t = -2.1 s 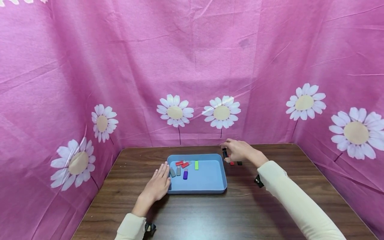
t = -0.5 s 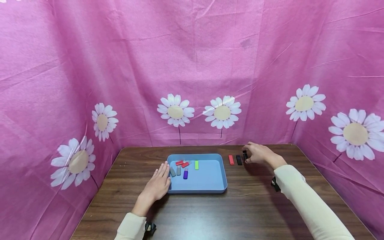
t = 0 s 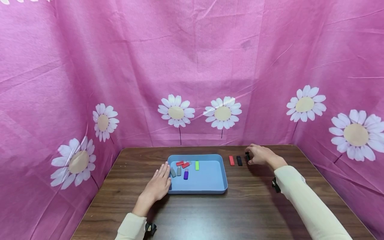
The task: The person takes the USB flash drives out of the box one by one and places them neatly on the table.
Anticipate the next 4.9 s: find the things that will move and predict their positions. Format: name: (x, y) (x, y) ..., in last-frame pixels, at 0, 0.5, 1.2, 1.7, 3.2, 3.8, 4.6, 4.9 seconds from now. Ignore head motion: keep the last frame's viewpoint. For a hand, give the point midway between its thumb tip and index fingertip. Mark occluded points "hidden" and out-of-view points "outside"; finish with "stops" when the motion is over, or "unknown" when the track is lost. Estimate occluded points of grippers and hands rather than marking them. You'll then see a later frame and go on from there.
right hand: (252, 159) (252, 159) (252, 162) (253, 162) (247, 157) (234, 154) (219, 156) (211, 157)

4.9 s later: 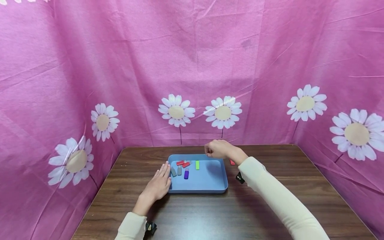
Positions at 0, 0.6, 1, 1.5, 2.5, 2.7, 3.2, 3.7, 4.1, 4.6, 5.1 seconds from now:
right hand: (212, 157) (201, 161) (200, 162) (200, 167) (197, 168) (198, 169) (197, 170) (197, 170) (197, 170) (199, 169) (203, 168)

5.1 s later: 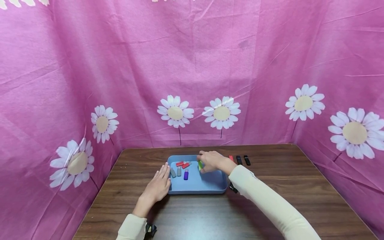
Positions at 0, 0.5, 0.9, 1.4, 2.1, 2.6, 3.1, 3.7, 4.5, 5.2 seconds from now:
lime green USB flash drive: (200, 165) (206, 163) (210, 162) (218, 159) (228, 157) (234, 157) (239, 158) (244, 158) (250, 158) (254, 157)
right hand: (202, 169) (209, 167) (213, 165) (221, 162) (231, 159) (238, 159) (242, 160) (248, 159) (254, 159) (259, 159)

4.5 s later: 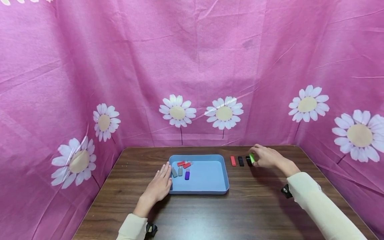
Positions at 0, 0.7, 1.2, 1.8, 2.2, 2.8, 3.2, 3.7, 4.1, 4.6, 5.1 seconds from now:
right hand: (256, 160) (261, 161) (262, 160) (263, 162) (262, 162) (262, 162) (262, 162) (261, 163) (261, 161) (256, 159) (245, 158)

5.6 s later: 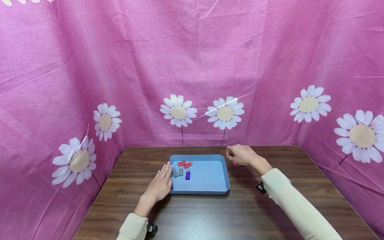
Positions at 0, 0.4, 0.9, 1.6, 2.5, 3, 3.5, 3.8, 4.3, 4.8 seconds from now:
purple USB flash drive: (188, 175) (188, 175) (188, 175) (188, 175) (188, 175) (188, 174) (188, 174) (188, 174) (190, 173) (194, 169)
right hand: (233, 158) (222, 160) (209, 161) (193, 170) (188, 178) (190, 177) (191, 179) (191, 179) (191, 175) (196, 171)

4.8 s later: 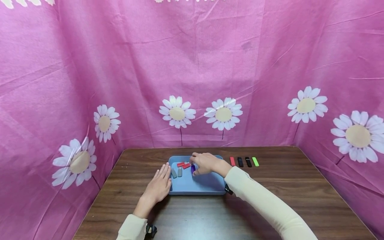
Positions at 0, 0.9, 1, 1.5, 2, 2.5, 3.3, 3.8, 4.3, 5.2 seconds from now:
purple USB flash drive: (193, 169) (203, 165) (204, 165) (210, 163) (219, 164) (226, 165) (233, 169) (236, 173) (236, 179) (236, 181)
right hand: (195, 171) (205, 167) (207, 167) (213, 166) (221, 166) (228, 166) (236, 170) (239, 174) (239, 180) (239, 183)

